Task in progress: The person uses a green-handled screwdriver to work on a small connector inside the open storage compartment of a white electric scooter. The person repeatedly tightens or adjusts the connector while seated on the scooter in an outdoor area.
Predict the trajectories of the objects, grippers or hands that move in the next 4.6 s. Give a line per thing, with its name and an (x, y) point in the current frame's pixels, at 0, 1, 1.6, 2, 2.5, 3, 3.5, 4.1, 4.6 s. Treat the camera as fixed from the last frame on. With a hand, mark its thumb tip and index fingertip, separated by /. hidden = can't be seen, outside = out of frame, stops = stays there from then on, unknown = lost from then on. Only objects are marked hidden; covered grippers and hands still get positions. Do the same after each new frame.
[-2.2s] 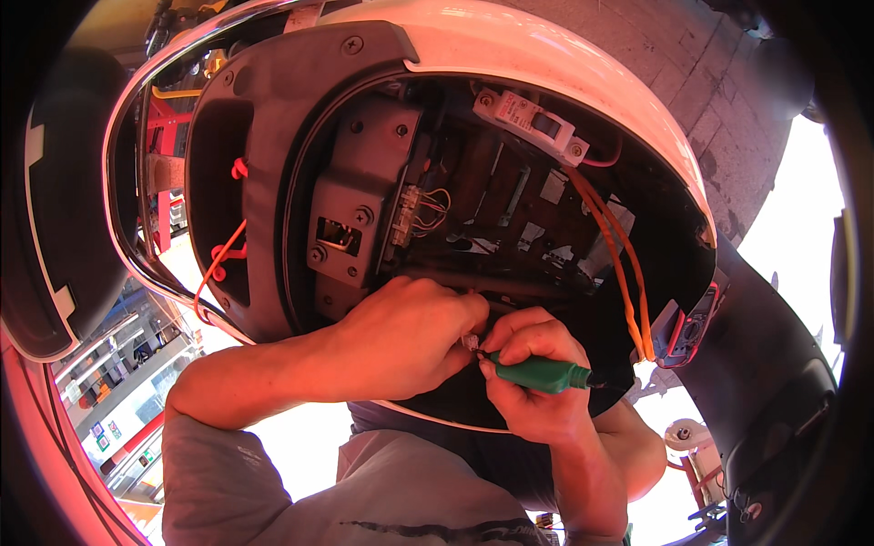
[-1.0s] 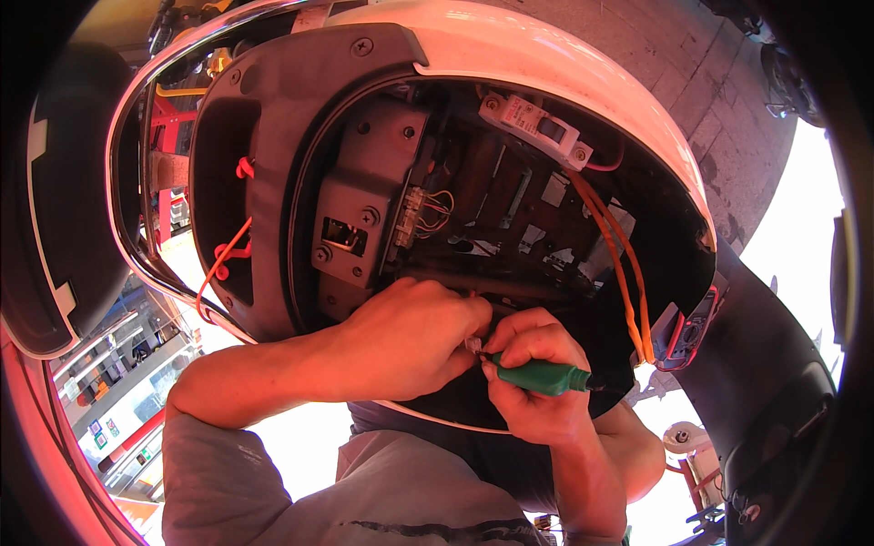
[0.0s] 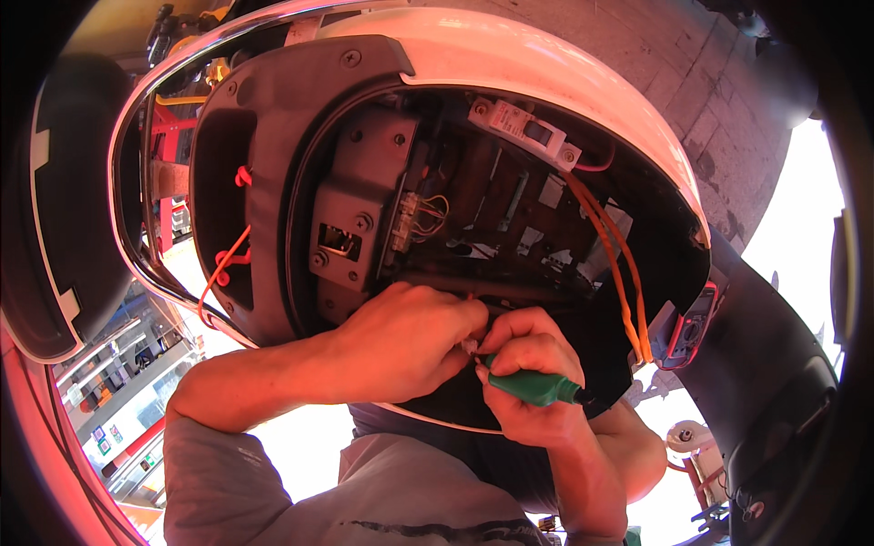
green-handled screwdriver: (539, 389) (530, 391) (528, 374) (535, 375) (534, 370) (534, 371) (536, 371) (531, 375) (527, 385)

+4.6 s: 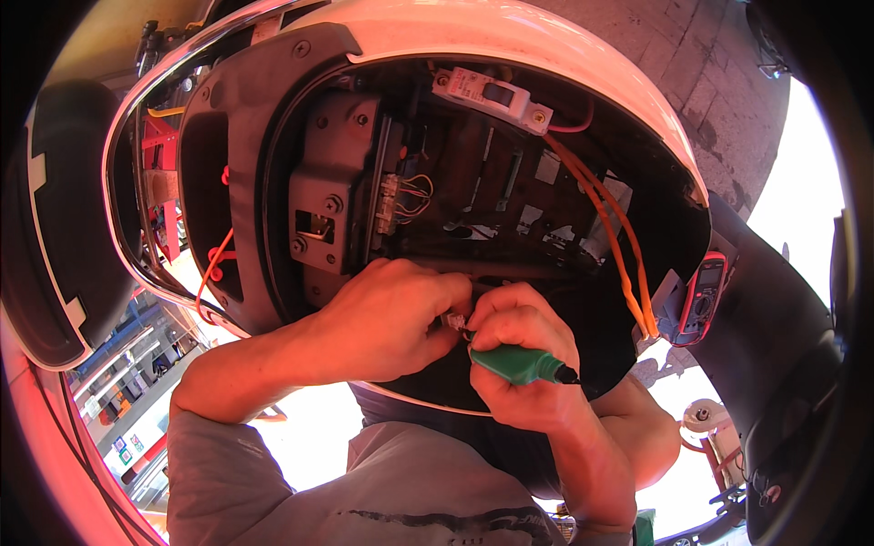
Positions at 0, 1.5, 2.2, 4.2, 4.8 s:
green-handled screwdriver: (522, 364) (527, 351) (524, 357) (520, 347) (520, 346)

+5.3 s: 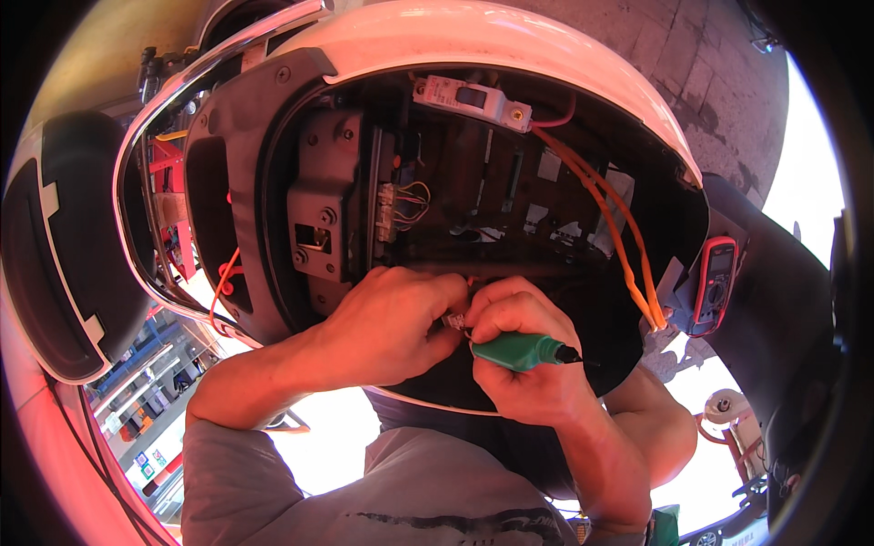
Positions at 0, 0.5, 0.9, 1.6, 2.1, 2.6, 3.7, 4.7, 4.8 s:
green-handled screwdriver: (524, 351) (524, 347) (525, 347) (523, 346) (520, 351) (523, 345) (521, 342) (546, 339) (548, 338)
right hand: (479, 349)/(478, 332) (479, 352)/(476, 331) (478, 351)/(478, 331) (479, 348)/(479, 328) (477, 349)/(478, 331) (477, 349)/(477, 328) (477, 347)/(476, 322) (487, 342)/(495, 320) (487, 344)/(495, 323)

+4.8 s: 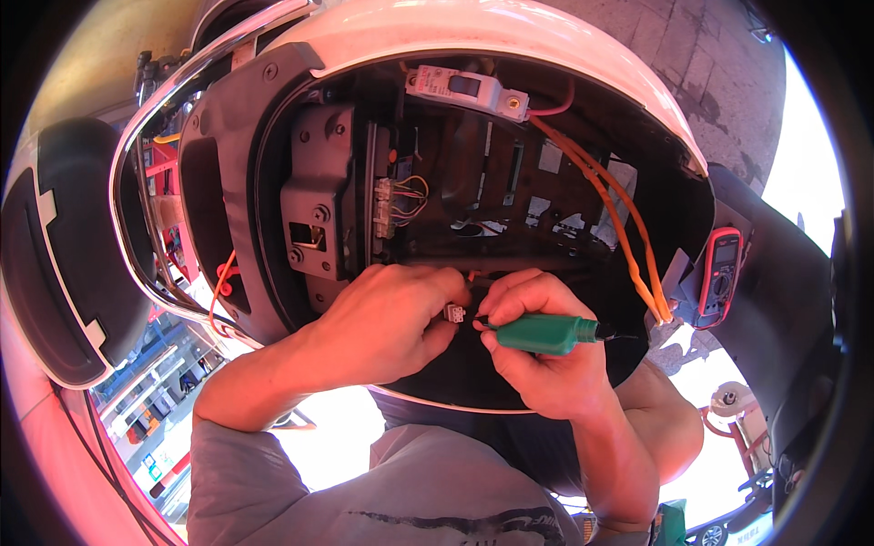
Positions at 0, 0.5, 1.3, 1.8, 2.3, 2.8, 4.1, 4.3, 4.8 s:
green-handled screwdriver: (550, 333) (540, 346) (538, 337) (539, 335) (536, 340) (535, 340) (533, 351) stops

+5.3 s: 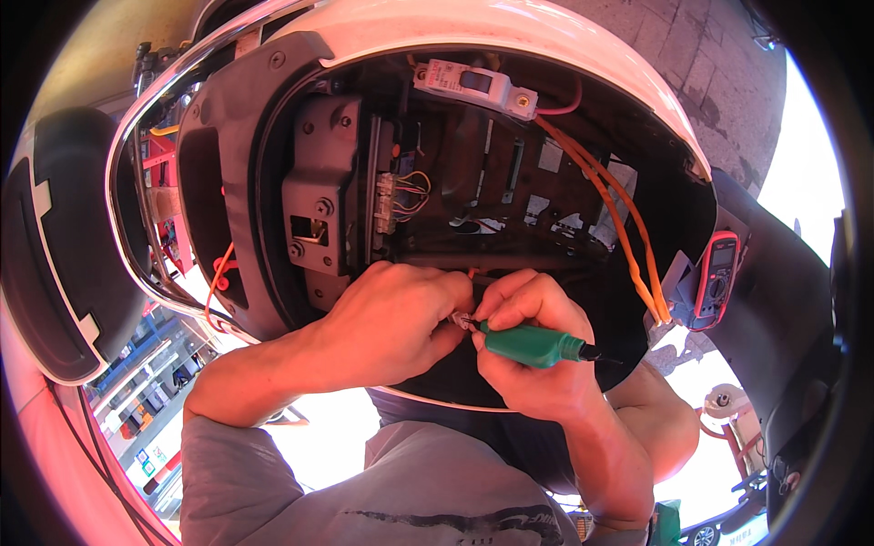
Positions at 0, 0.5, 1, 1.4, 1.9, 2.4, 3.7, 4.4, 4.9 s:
green-handled screwdriver: (537, 347) (537, 347) (534, 348) (533, 342) (522, 357) (508, 361) (528, 342) (519, 358) (537, 332)

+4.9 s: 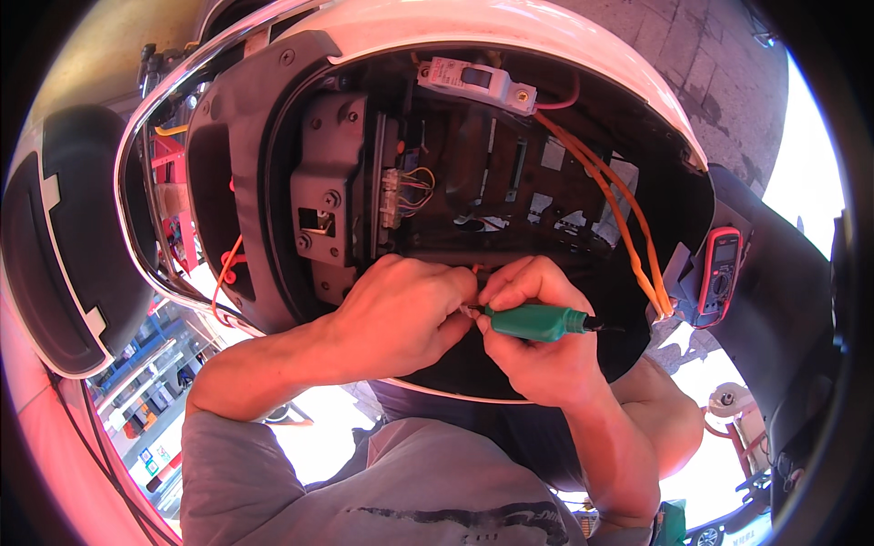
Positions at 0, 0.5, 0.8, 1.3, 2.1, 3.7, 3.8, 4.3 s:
green-handled screwdriver: (541, 324) (540, 328) (541, 329) (540, 336) (539, 333) (537, 342) (522, 361) (534, 338)
right hand: (482, 320)/(499, 306) (482, 327)/(497, 310) (482, 326)/(496, 307) (482, 335)/(501, 314) (480, 330)/(499, 317) (481, 333)/(496, 323) (479, 339)/(491, 332) (478, 328)/(496, 318)

